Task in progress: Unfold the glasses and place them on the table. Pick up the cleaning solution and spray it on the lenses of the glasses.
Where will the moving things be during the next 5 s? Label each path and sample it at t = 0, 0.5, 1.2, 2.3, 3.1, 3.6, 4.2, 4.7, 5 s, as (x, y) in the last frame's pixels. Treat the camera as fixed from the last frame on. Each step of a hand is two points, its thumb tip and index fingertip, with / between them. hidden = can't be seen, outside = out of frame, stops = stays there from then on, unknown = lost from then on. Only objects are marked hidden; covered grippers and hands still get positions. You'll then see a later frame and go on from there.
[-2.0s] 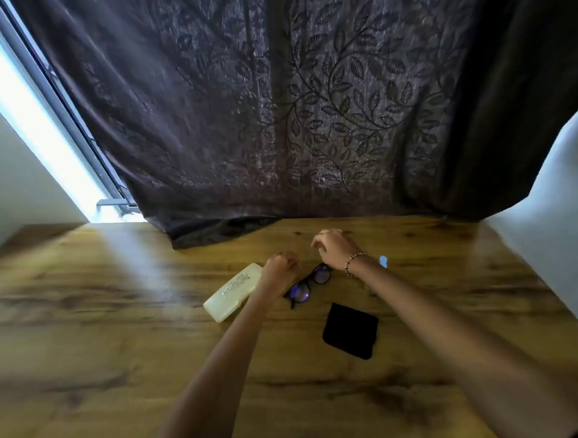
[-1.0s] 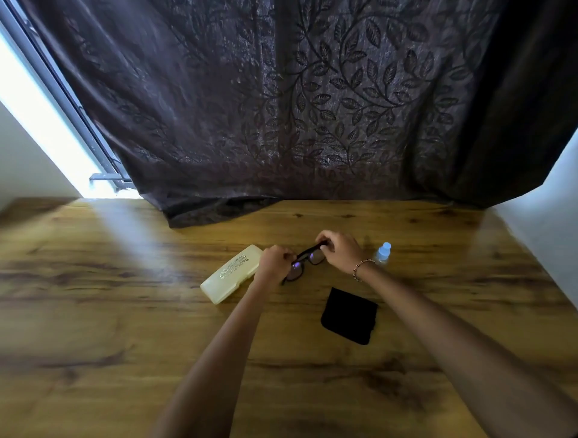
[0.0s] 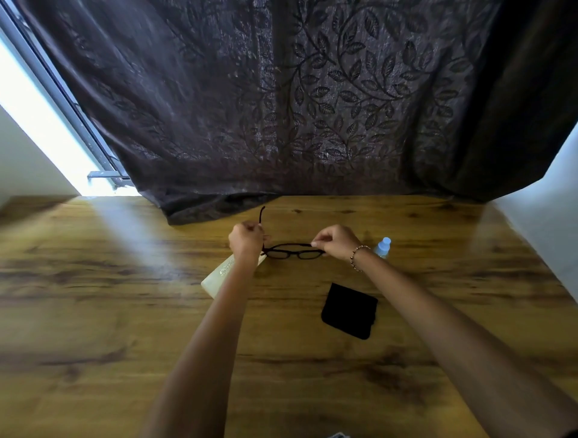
black-framed glasses: (294, 253) (300, 241) (323, 209) (327, 210) (326, 219) stops
small clear spray bottle with blue top: (380, 253) (380, 253) (380, 253) (351, 234) (329, 236) (333, 234) (329, 241) (361, 227) (356, 227)
left hand: (255, 226)/(258, 225) (255, 225)/(265, 220) (286, 211)/(287, 205) (291, 221)/(293, 213) (291, 230)/(294, 228) (287, 230)/(294, 230) stops
right hand: (312, 243)/(313, 244) (326, 220)/(327, 230) (347, 192)/(345, 199) (348, 223)/(361, 201) (315, 244)/(317, 215) (322, 240)/(324, 210) (317, 246)/(319, 216) (352, 234)/(352, 201) (345, 236)/(348, 201)

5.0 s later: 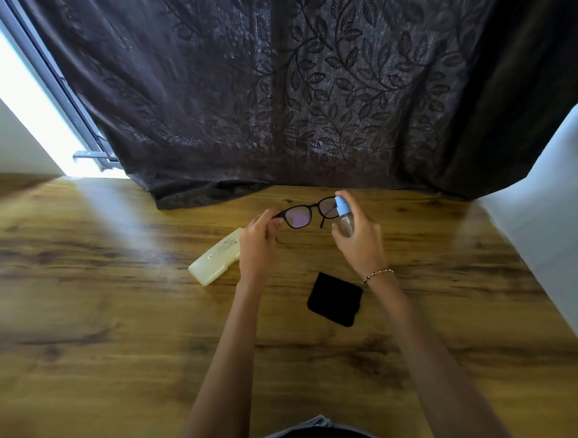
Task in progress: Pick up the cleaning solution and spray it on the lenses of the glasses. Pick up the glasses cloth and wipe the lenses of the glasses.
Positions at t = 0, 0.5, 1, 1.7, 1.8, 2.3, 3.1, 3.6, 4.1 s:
small clear spray bottle with blue top: (345, 217) (344, 218) (349, 216) (370, 244) (370, 248) (374, 244) stops
black glasses cloth: (335, 299) (335, 299) (335, 299) (335, 299) (335, 299) (332, 299) (341, 223) (308, 220) (317, 212)
left hand: (275, 215)/(280, 217) (276, 216)/(280, 214) (274, 217)/(280, 217) (275, 217)/(280, 217) (275, 217)/(279, 216) (272, 219)/(279, 214) (292, 222)/(292, 221) (289, 216)/(295, 225) (283, 209)/(289, 219)
right hand: (334, 225)/(338, 191) (335, 224)/(338, 191) (337, 220)/(345, 189) (359, 246)/(369, 233) (358, 250)/(370, 233) (336, 282)/(339, 264) (337, 211)/(336, 203) (310, 240)/(303, 220) (322, 232)/(311, 205)

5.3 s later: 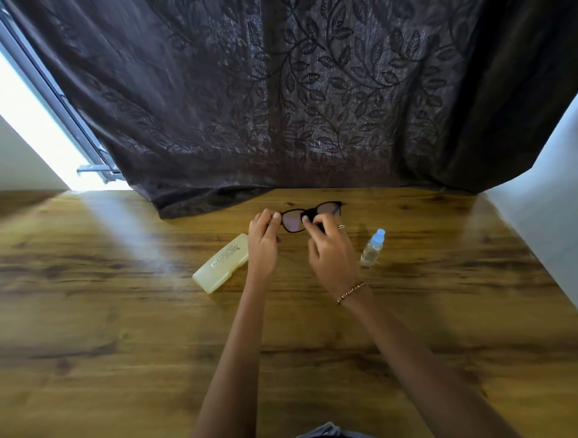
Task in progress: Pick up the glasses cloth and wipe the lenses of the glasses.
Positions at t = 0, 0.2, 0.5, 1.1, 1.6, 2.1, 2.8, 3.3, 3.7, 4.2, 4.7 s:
black-framed glasses: (311, 213) (316, 212) (314, 214) (308, 213) (304, 214) (304, 214) (305, 213) (299, 207) (294, 208) (295, 206) (288, 206)
black glasses cloth: (312, 219) (300, 223) (298, 227) (311, 220) (332, 227) (324, 217) (318, 219) (322, 221) (317, 217) (320, 206) (319, 211)
left hand: (277, 213)/(283, 224) (281, 216)/(287, 223) (279, 214)/(284, 225) (274, 216)/(280, 224) (271, 216)/(278, 216) (270, 215)/(278, 216) (301, 207)/(306, 217) (291, 201)/(294, 205) (284, 205)/(290, 212) (287, 200)/(291, 208) (280, 201)/(285, 211)
right hand: (317, 237)/(308, 217) (306, 241)/(293, 219) (302, 243)/(292, 226) (315, 229)/(308, 210) (348, 225)/(343, 207) (322, 226)/(319, 211) (318, 225)/(318, 224) (325, 237)/(316, 215) (324, 236)/(312, 212) (327, 225)/(313, 196) (331, 233)/(316, 204)

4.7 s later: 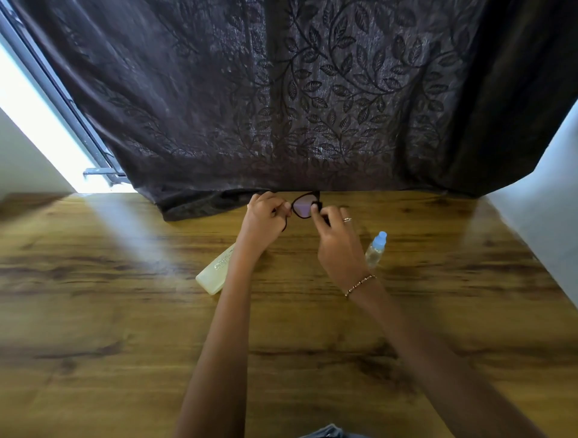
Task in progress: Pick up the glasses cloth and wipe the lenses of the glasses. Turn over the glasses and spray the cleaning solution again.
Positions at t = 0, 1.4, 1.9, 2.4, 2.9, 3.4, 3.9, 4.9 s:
black-framed glasses: (291, 209) (286, 209) (293, 212) (290, 213) (300, 221) (292, 215) (304, 224) (315, 227)
small clear spray bottle with blue top: (376, 250) (376, 250) (376, 250) (376, 250) (376, 250) (368, 248) (364, 246) (330, 247)
black glasses cloth: (321, 213) (317, 221) (320, 284) stops
left hand: (283, 203)/(287, 213) (277, 207)/(282, 218) (284, 212)/(291, 220) (281, 211)/(289, 217) (297, 212)/(292, 204) (270, 204)/(268, 209) (280, 215)/(277, 213) (282, 227)/(284, 218)
right hand: (332, 235)/(319, 206) (329, 218)/(321, 192) (334, 272)/(325, 260) (335, 204)/(333, 188) (312, 197)/(310, 194) (357, 218)/(376, 194) (360, 245)/(381, 223) (327, 239)/(326, 221)

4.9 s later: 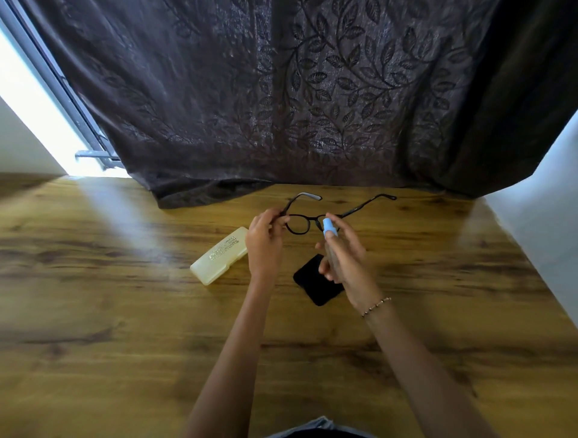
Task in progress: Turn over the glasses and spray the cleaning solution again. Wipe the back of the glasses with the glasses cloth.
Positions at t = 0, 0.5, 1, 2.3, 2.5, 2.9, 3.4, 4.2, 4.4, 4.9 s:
small clear spray bottle with blue top: (332, 241) (317, 237) (316, 231) (349, 235) (346, 230) (350, 234) (356, 243) (388, 252) stops
black glasses cloth: (317, 281) (317, 281) (317, 281) (317, 281) (317, 281) (317, 281) (317, 281) (317, 281) (317, 281) (318, 265)
right hand: (326, 234)/(325, 215) (310, 243)/(307, 214) (310, 236)/(308, 205) (341, 243)/(343, 210) (342, 238)/(339, 206) (344, 240)/(343, 208) (345, 246)/(349, 219) (375, 255)/(398, 241) (372, 260)/(382, 253) (328, 256)/(333, 255)

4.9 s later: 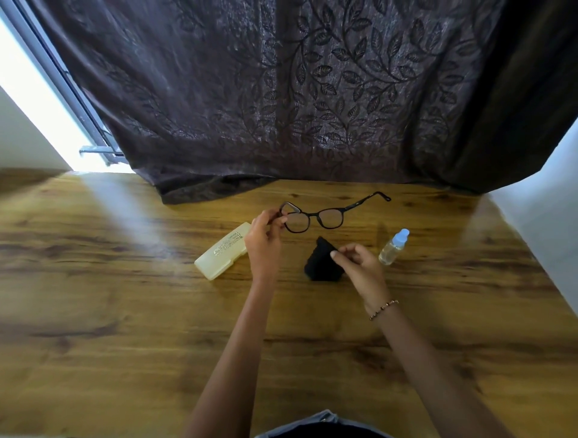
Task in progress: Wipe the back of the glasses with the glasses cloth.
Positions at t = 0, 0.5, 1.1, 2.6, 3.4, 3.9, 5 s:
black-framed glasses: (313, 218) (325, 217) (328, 211) (336, 211) (313, 219) (304, 223) (312, 225)
black glasses cloth: (323, 261) (317, 224) (322, 216) (328, 219) (317, 229) (340, 232) (333, 213)
left hand: (280, 219)/(281, 211) (284, 223)/(292, 215) (289, 215)/(295, 213) (282, 194)/(295, 195) (316, 214)/(315, 222) (303, 218)/(306, 224) (301, 217)/(313, 221)
right hand: (332, 252)/(337, 251) (308, 231)/(311, 225) (311, 237)/(314, 219) (321, 230)/(321, 230) (324, 251)/(315, 242) (335, 237)/(334, 226) (339, 231)/(326, 212)

